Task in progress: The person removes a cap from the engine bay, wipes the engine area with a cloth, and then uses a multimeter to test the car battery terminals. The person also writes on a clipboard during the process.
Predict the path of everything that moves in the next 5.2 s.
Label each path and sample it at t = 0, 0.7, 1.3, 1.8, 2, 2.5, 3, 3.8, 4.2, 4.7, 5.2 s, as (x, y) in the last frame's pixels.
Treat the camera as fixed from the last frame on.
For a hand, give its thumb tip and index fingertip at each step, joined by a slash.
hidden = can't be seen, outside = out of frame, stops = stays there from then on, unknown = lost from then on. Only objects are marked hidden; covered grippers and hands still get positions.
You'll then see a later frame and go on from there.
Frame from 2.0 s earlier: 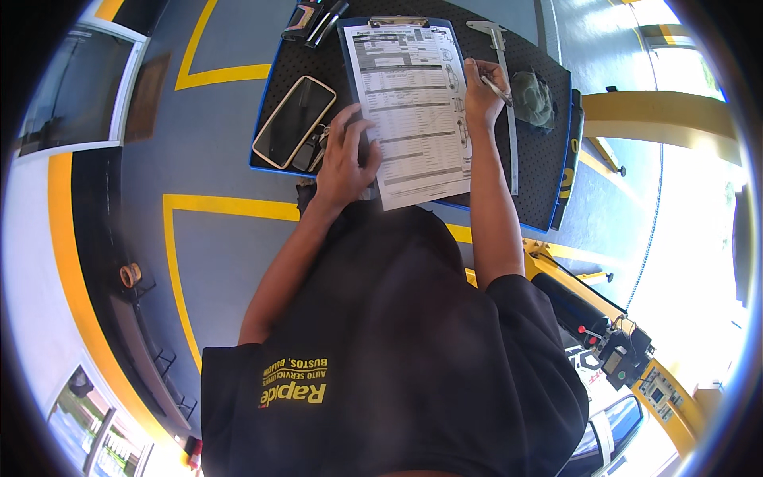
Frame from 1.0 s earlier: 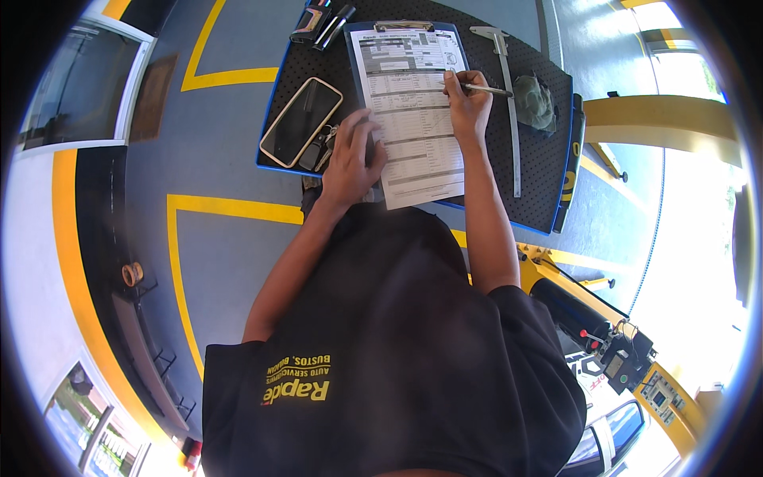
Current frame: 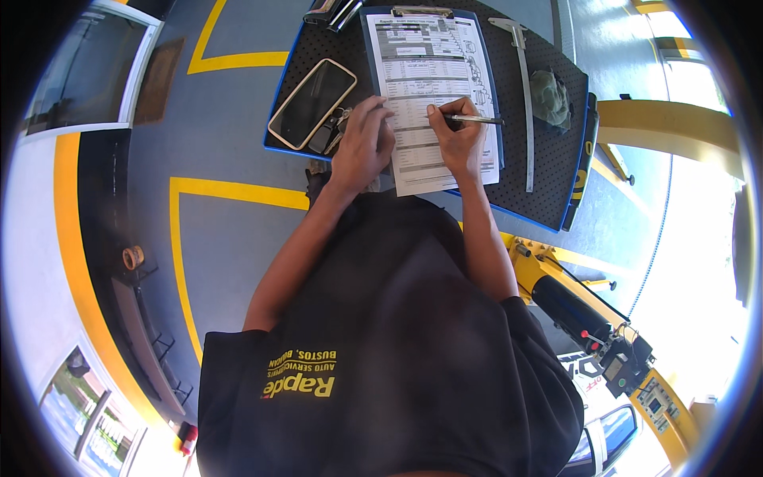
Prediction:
pen: (471, 118) (511, 96) hidden hidden hidden hidden hidden hidden hidden hidden hidden
right hand: (429, 107)/(440, 116) (497, 109)/(508, 119) (302, 48)/(302, 43) (174, 87)/(178, 82) (190, 66)/(194, 66) outside (212, 57)/(234, 54) outside outside unknown

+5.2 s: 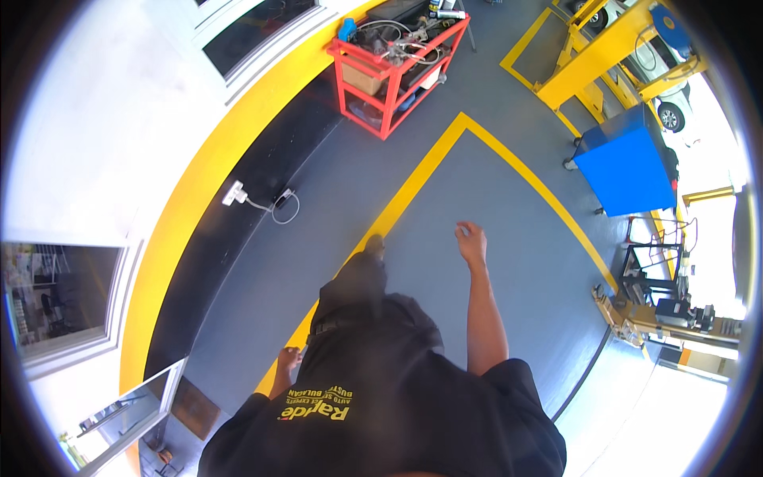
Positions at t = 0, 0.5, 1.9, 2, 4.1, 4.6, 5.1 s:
red battery tester (multimeter): hidden hidden (404, 41) (404, 44) outside outside outside
black alligator clamp lead: hidden hidden hidden hidden hidden (223, 466) (191, 476)
coiled white hose with metal nozzle: (403, 50) (403, 50) (389, 29) (389, 29) hidden hidden hidden
left hand: (299, 345)/(299, 349) (336, 112)/(335, 113) (373, 28)/(370, 23) (373, 29)/(370, 24) outside/(261, 475) outside outside
right hand: (459, 229)/(461, 223) (452, 72)/(451, 67) (400, 47)/(412, 51) (400, 46)/(411, 52) (255, 441)/(224, 450) (227, 473)/(225, 467) outside/(191, 476)

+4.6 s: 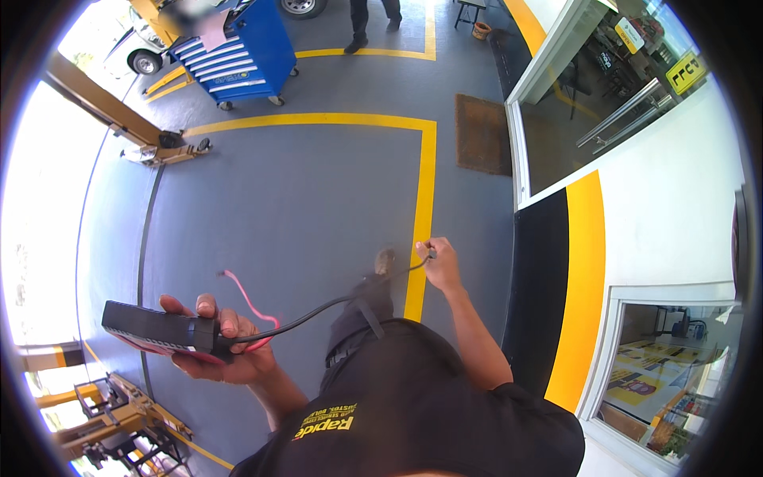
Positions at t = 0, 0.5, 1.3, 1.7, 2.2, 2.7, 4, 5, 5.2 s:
red battery tester (multimeter): (165, 333) outside outside outside outside outside outside outside outside
black alligator clamp lead: (430, 253) (464, 113) outside outside outside outside outside outside outside
left hand: (174, 363)/(161, 290) outside outside outside outside outside outside outside outside
right hand: (419, 243)/(426, 246) (466, 100)/(463, 106) outside outside outside outside outside outside outside

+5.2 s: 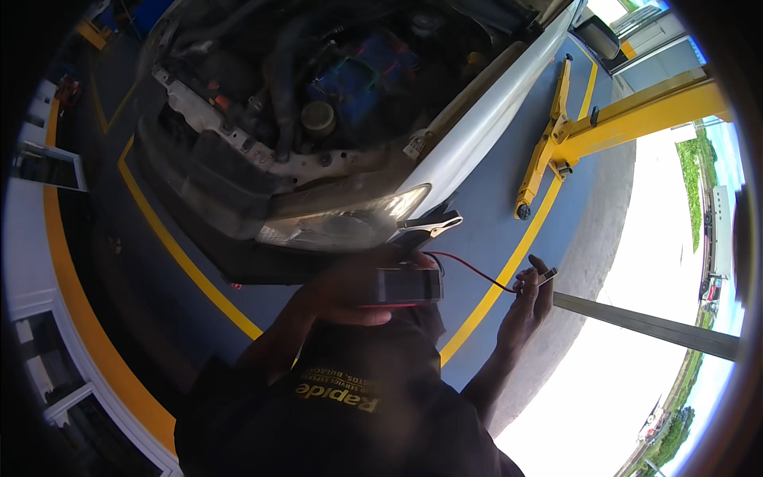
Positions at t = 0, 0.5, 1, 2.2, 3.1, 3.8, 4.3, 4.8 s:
red battery tester (multimeter): (399, 287) (404, 237) (451, 223) (407, 166) (402, 163) (401, 171) (413, 173) (427, 163)
red alligator clamp lead: (540, 279) (537, 95) (497, 54) (401, 57) (402, 48) (425, 51) stops
black alligator clamp lead: (427, 231) (376, 166) (401, 169) (381, 142) (375, 138) (374, 141) (385, 145) (407, 135)
left hand: (387, 320)/(423, 268) (441, 246)/(407, 189) (487, 222)/(437, 182) (433, 162)/(408, 148) (438, 171)/(404, 141) (436, 169)/(397, 155) (435, 166)/(413, 153) (433, 153)/(424, 143)
right hand: (538, 270)/(534, 257) (530, 99)/(531, 82) (490, 63)/(491, 53) (405, 58)/(394, 49) (409, 54)/(398, 43) (429, 56)/(406, 48) (423, 49)/(406, 44) (432, 48)/(404, 44)

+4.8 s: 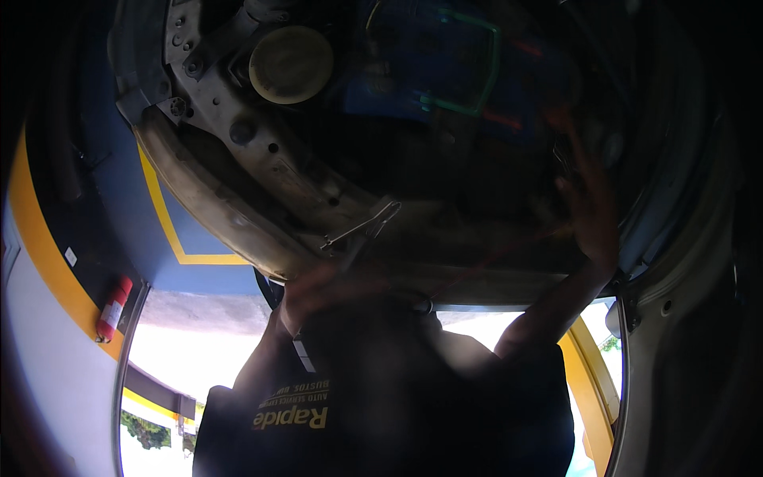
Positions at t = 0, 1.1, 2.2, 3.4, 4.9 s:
red battery tester (multimeter): (328, 316) (322, 266) (331, 275) (330, 271) (293, 266)
red alligator clamp lead: (563, 161) (549, 125) (543, 121) (544, 121) (566, 179)
black alligator clamp lead: (372, 229) (363, 240) (371, 277) (376, 268) (420, 96)
left hand: (352, 306)/(365, 277) (339, 290)/(341, 227) (350, 294)/(353, 247) (349, 298)/(352, 230) (317, 304)/(323, 210)
right hand: (567, 179)/(565, 130) (550, 134)/(553, 117) (531, 143)/(545, 119) (541, 136)/(559, 131) (418, 48)/(441, 35)

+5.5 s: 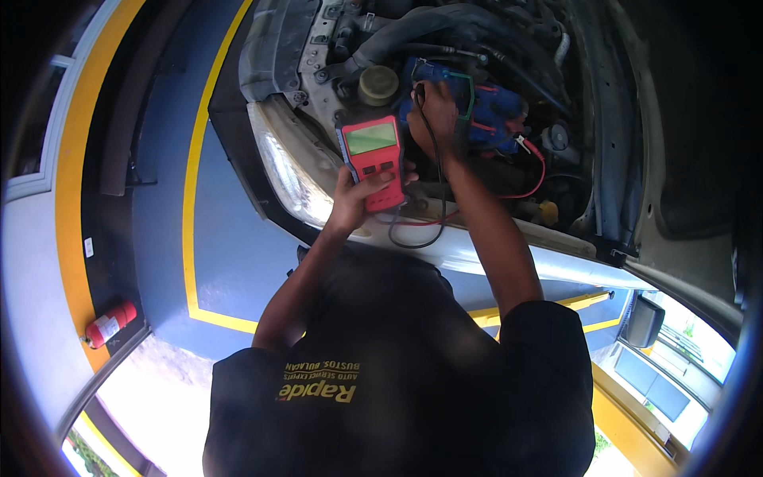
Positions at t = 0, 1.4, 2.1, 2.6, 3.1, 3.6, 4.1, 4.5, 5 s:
red battery tester (multimeter): (376, 162) (390, 170) (400, 169) (401, 170) (400, 169) (398, 169) (384, 151) (385, 159) (399, 175)
left hand: (385, 172)/(396, 149) (385, 187)/(382, 135) (390, 169)/(393, 130) (392, 176)/(396, 133) (388, 183)/(394, 129) (387, 182)/(390, 129) (372, 182)/(367, 137) (373, 169)/(379, 137) (394, 186)/(401, 147)
right hand: (416, 97)/(420, 88) (439, 185)/(449, 168) (418, 176)/(444, 149) (419, 177)/(445, 150) (422, 176)/(445, 151) (419, 177)/(444, 153) (415, 169)/(438, 147) (536, 157)/(533, 153) (517, 135)/(523, 140)

